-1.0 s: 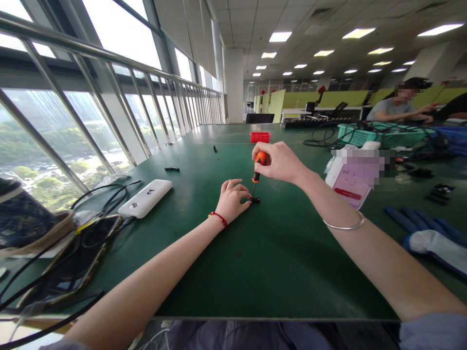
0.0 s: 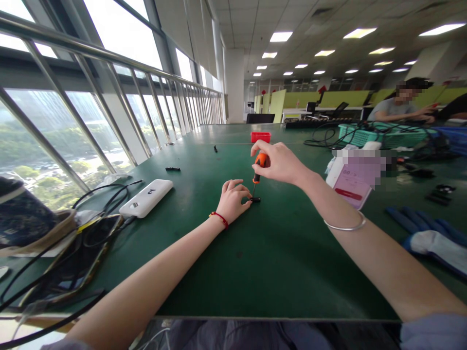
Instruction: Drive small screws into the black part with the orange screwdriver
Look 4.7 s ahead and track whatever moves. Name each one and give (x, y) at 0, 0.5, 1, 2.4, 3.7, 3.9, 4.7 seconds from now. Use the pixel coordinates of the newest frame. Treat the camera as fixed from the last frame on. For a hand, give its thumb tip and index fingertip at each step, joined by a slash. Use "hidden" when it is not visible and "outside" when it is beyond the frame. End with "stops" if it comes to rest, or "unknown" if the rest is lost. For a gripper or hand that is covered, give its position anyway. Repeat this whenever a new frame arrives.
orange screwdriver: (258, 172) (259, 173) (265, 183) (275, 188) (278, 196) (278, 197) (278, 203)
small black plastic part: (255, 199) (254, 200) (253, 198) (240, 189) (247, 188) stops
left hand: (251, 201)/(252, 201) (250, 201)/(251, 201) (250, 202)/(250, 202) (239, 194)/(238, 194) (244, 193)/(244, 193) (244, 193)/(244, 193) (247, 193)/(250, 189)
right hand: (254, 167)/(253, 159) (251, 169)/(252, 164) (257, 184)/(260, 175) (276, 185)/(276, 186) (275, 201)/(277, 193) (275, 201)/(275, 192) (272, 203)/(275, 195)

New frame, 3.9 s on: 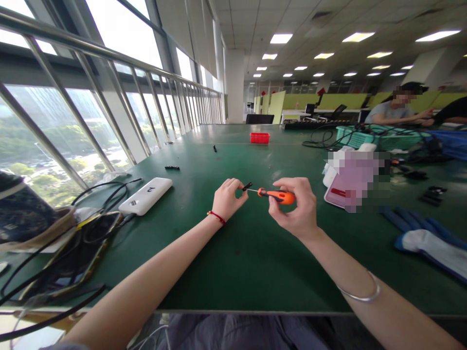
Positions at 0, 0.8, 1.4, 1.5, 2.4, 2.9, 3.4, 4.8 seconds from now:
orange screwdriver: (276, 195) (276, 201) (276, 202) (274, 195) (277, 200) (276, 200) (274, 192) (287, 192)
right hand: (273, 199)/(273, 191) (270, 201)/(273, 193) (270, 199)/(272, 192) (270, 199)/(273, 189) (270, 198)/(272, 192) (271, 198)/(272, 190) (271, 198)/(272, 189) (285, 187)/(282, 194)

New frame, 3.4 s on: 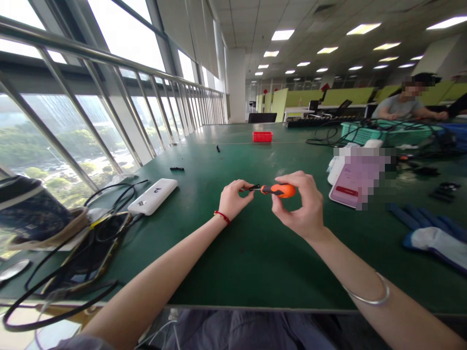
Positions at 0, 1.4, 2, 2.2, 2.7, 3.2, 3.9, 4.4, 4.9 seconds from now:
orange screwdriver: (277, 191) (290, 190) (290, 191) (290, 189) (289, 180) (289, 189) (289, 178) (289, 186) (286, 183)
right hand: (275, 196)/(275, 188) (288, 185)/(285, 192) (289, 185)/(286, 192) (288, 184)/(287, 187) (286, 183)/(292, 171) (284, 184)/(286, 176) (286, 180)/(295, 163) (284, 181)/(290, 172) (284, 183)/(288, 166)

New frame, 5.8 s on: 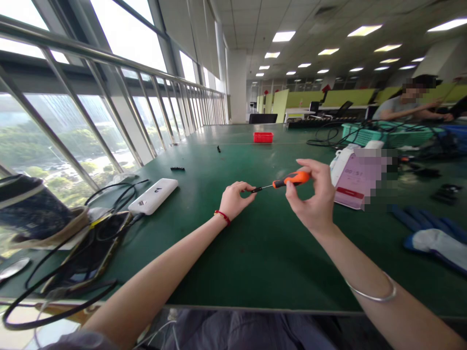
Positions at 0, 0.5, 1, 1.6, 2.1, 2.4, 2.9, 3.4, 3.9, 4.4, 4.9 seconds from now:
orange screwdriver: (288, 181) (291, 189) (288, 181) (289, 184) (289, 184) (287, 180) (289, 190) (294, 185) (272, 188) (270, 190) (269, 193)
small black plastic part: (256, 190) (256, 190) (256, 190) (256, 190) (256, 189) (256, 189) (256, 190) (244, 181) (259, 188) (261, 194) (261, 198)
left hand: (254, 194)/(255, 192) (254, 194)/(255, 192) (254, 194)/(254, 193) (254, 194)/(254, 193) (254, 194)/(255, 193) (254, 194)/(255, 193) (254, 194)/(254, 192) (247, 184)/(246, 184) (259, 192)/(257, 188) (261, 198)/(259, 196) (258, 199)/(260, 199)
right hand: (287, 184)/(293, 166) (289, 180)/(290, 175) (288, 181)/(292, 170) (288, 182)/(292, 171) (288, 182)/(291, 172) (287, 183)/(291, 170) (288, 183)/(288, 178) (287, 180)/(281, 184) (264, 193)/(264, 188) (265, 197)/(262, 195) (264, 201)/(261, 198)

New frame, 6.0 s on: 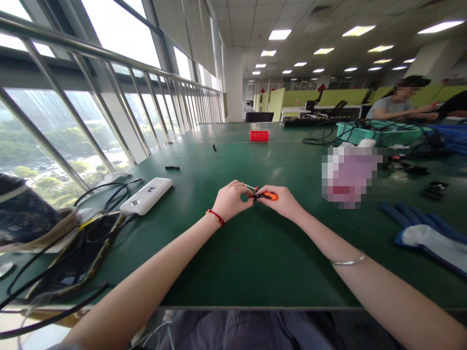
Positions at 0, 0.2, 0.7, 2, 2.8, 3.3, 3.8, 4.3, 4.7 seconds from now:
orange screwdriver: (264, 193) (268, 189) (286, 183) (280, 186) (279, 189) (277, 190) (273, 183) (271, 192) (270, 195)
small black plastic part: (255, 196) (252, 199) (251, 202) (250, 201) (250, 200) (247, 199) (247, 199) (242, 187) (249, 197)
left hand: (251, 200)/(252, 200) (248, 201)/(249, 201) (248, 202)/(250, 203) (247, 201)/(249, 202) (247, 201)/(249, 202) (246, 200)/(247, 201) (246, 200)/(248, 200) (244, 191)/(246, 191) (253, 199)/(253, 199)
right hand: (258, 200)/(256, 197) (262, 197)/(259, 191) (281, 177)/(284, 186) (274, 186)/(279, 174) (269, 186)/(276, 177) (266, 189)/(273, 180) (263, 187)/(272, 176) (260, 194)/(259, 193) (258, 199)/(258, 198)

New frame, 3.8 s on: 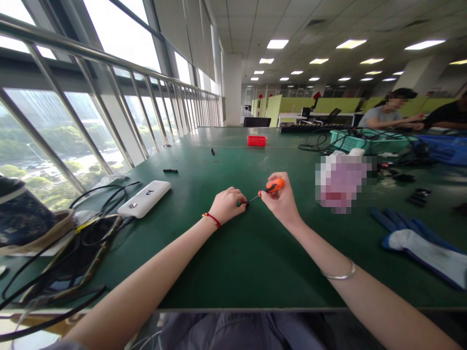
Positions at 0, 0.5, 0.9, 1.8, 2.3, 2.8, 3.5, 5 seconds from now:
orange screwdriver: (269, 189) (268, 197) (266, 200) (273, 193) (267, 199) (267, 201) (265, 202) (276, 193)
small black plastic part: (244, 203) (240, 192) (246, 202) (243, 205) (183, 191) (181, 193) (182, 193) (251, 208)
left hand: (243, 205)/(245, 205) (242, 196)/(243, 196) (250, 204)/(251, 203) (246, 207)/(246, 206) (185, 191)/(183, 189) (182, 189)/(178, 190) (185, 190)/(177, 191) (250, 211)/(248, 210)
right hand: (259, 192)/(268, 182) (257, 199)/(256, 198) (255, 204)/(255, 203) (262, 197)/(261, 194) (259, 203)/(257, 201) (258, 205)/(256, 203) (257, 206)/(255, 204) (267, 188)/(275, 195)

